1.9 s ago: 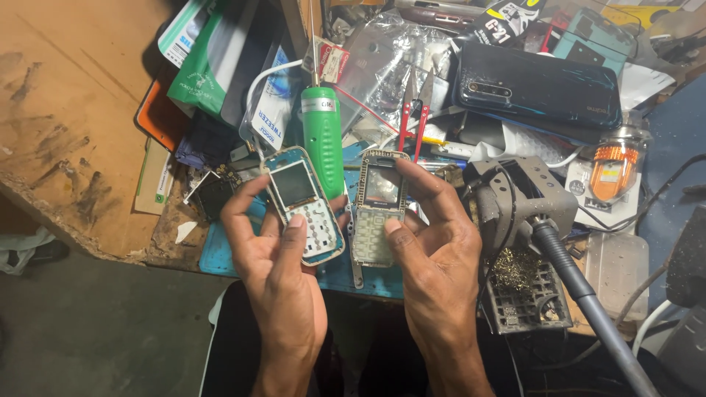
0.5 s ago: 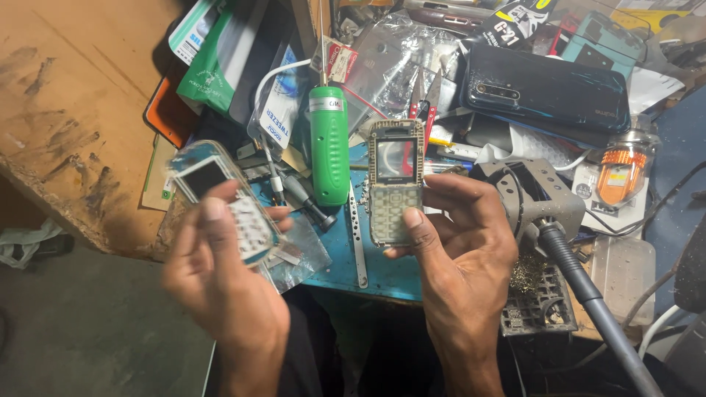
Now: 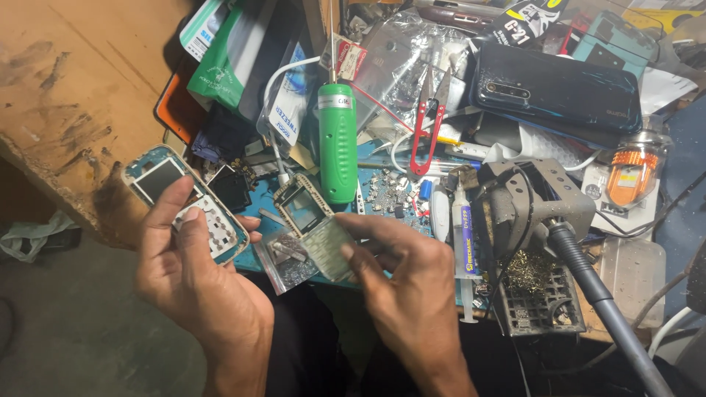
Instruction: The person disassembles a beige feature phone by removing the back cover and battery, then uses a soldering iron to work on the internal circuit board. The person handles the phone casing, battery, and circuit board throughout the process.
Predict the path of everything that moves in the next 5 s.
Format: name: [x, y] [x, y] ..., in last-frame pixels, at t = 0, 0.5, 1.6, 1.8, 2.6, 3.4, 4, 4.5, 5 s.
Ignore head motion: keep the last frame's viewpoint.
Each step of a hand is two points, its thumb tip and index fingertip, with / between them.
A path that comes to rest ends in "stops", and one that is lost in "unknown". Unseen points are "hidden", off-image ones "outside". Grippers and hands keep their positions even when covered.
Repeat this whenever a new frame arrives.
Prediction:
feature phone body with blue circuit board and screen: [186, 206] [200, 205] [351, 205] [343, 201] [348, 202] [378, 219] [362, 213] [365, 212] [396, 230]
beige phone front cover with keypad: [317, 227] [269, 231] stops
white keypad dome sheet: [212, 228] [220, 227] [359, 231] [355, 225] [358, 225] [379, 251] [366, 250] [368, 247] [395, 258]
left hand: [194, 210]/[189, 179] [204, 212]/[201, 180] [313, 195]/[345, 157] [304, 197]/[329, 155] [310, 201]/[333, 161] [352, 211]/[373, 169] [330, 206]/[351, 163] [333, 206]/[356, 166] [367, 215]/[390, 182]
right hand: [345, 244]/[339, 211] [314, 262]/[306, 237] [395, 225]/[394, 212] [376, 236]/[383, 224] [356, 255]/[373, 231] [393, 231]/[408, 211] [386, 246]/[396, 236] [389, 243]/[399, 237] [415, 212]/[428, 190]

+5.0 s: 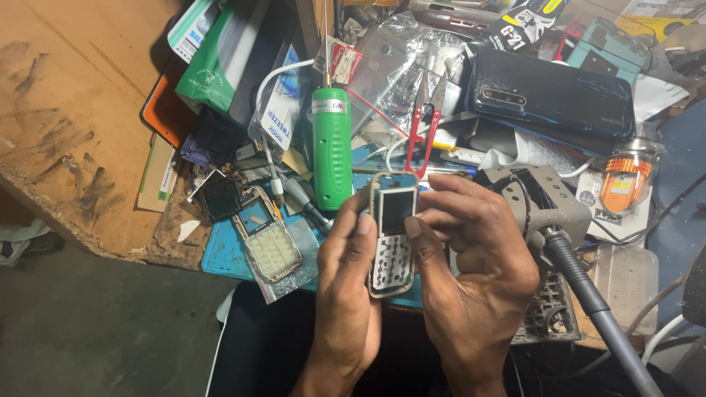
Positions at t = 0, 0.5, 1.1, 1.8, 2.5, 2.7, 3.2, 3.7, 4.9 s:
feature phone body with blue circuit board and screen: [393, 234] [334, 208] [327, 208] [318, 207] [283, 214] [275, 219] [214, 247] [219, 248] [338, 259]
white keypad dome sheet: [392, 262] [347, 230] [346, 224] [369, 214] [393, 197] [400, 217] [342, 261] [311, 243] [274, 249]
left hand: [362, 219]/[386, 184] [305, 205]/[314, 162] [297, 204]/[301, 161] [278, 201]/[301, 158] [241, 206]/[275, 171] [229, 214]/[273, 180] [163, 248]/[198, 202] [172, 249]/[196, 209] [302, 243]/[335, 212]
right hand: [412, 216]/[426, 193] [339, 258]/[368, 239] [354, 248]/[356, 239] [395, 222]/[390, 224] [429, 211]/[427, 208] [428, 232]/[426, 234] [371, 267]/[368, 267] [340, 248]/[339, 239] [346, 278]/[350, 221]

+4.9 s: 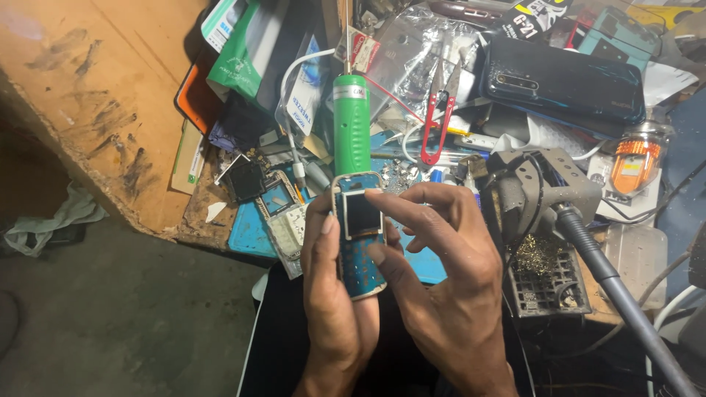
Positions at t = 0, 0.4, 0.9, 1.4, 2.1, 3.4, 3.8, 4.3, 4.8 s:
feature phone body with blue circuit board and screen: [360, 235] [370, 238] [363, 235] [385, 220] [375, 210] [368, 194] [381, 188] [383, 183] [385, 184]
left hand: [326, 218]/[356, 192] [340, 221]/[369, 193] [326, 216]/[361, 195] [370, 236]/[356, 187] [349, 241]/[344, 192] [348, 221]/[341, 189] [366, 227]/[353, 188] [378, 226]/[356, 186] [381, 226]/[361, 186]
right hand: [369, 250]/[374, 194] [380, 249]/[411, 231] [378, 256]/[385, 249] [392, 243]/[406, 233] [373, 257]/[384, 242] [384, 243]/[388, 229] [398, 236]/[399, 222] [408, 231]/[406, 215] [401, 235]/[415, 199]

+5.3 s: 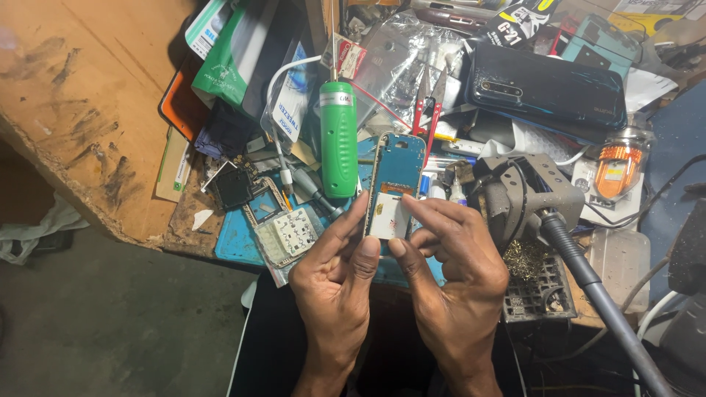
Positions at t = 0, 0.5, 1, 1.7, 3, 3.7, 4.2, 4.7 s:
feature phone body with blue circuit board and screen: [394, 192] [379, 204] [380, 223] [426, 253] [409, 239] [394, 234] [391, 238] [390, 250]
grey soldering iron: [590, 285] [590, 285] [590, 285] [590, 285] [552, 342] [514, 322] [513, 325] [519, 329]
left hand: [373, 240]/[365, 199] [365, 247]/[347, 216] [354, 238]/[358, 216] [388, 243]/[403, 235] [373, 245]/[382, 233] [370, 236]/[368, 227] [364, 232]/[364, 230] [381, 232]/[371, 244]
right hand: [391, 242]/[406, 202] [382, 249]/[393, 219] [415, 308]/[422, 270] [580, 362]/[599, 296] outside/[596, 369] [515, 329]/[518, 315] [514, 328]/[514, 319] [517, 330]/[522, 318]

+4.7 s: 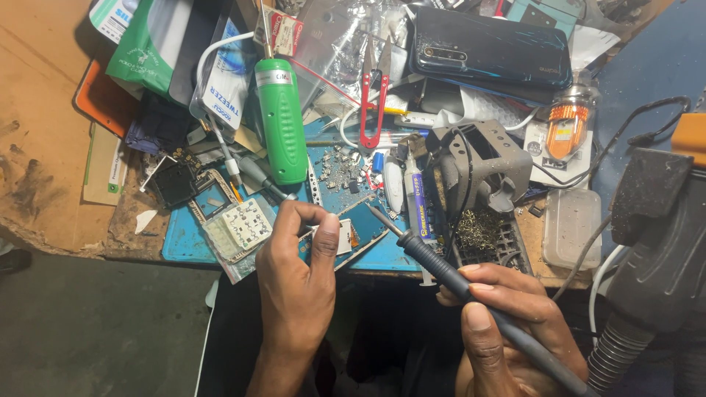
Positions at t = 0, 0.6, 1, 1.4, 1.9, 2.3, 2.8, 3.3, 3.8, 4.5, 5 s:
grey soldering iron: [474, 300] [472, 298] [459, 300] [450, 298] [447, 302] [446, 304] [445, 308] [445, 309] [444, 305] [439, 305] [447, 316]
left hand: [335, 215]/[329, 229] [354, 246]/[333, 195] [343, 244]/[333, 197] [344, 240]/[337, 202] [341, 241]/[338, 202] [339, 240]/[338, 201] [339, 241]/[335, 197] [339, 240]/[335, 196] [339, 241]/[337, 196] stops
right hand: [474, 301]/[479, 289] [459, 299]/[474, 287] [448, 295]/[455, 285] [428, 291]/[434, 279] [430, 297]/[433, 285] [427, 297]/[433, 287] [428, 303]/[437, 293] [426, 302]/[437, 294] [423, 298]/[431, 292] [417, 296]/[428, 285] [425, 303]/[435, 295]

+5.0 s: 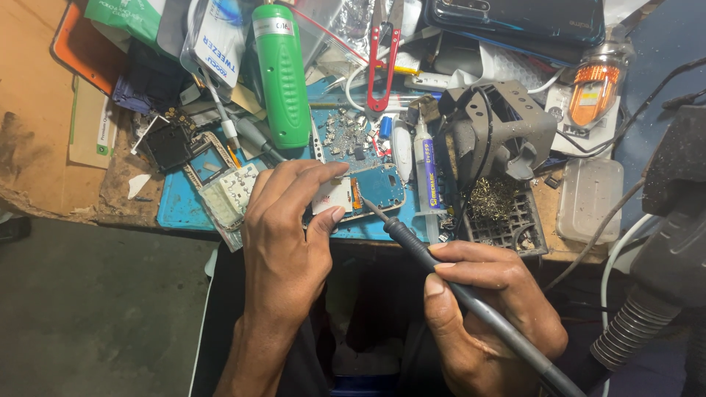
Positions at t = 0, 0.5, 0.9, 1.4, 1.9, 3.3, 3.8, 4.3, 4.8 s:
left hand: [344, 210]/[343, 164] [341, 213]/[342, 163] [324, 185]/[305, 145] [314, 191]/[301, 162] [341, 214]/[328, 168] [341, 212]/[336, 173] [312, 178]/[306, 155] [353, 209]/[333, 171] [349, 211]/[334, 172]

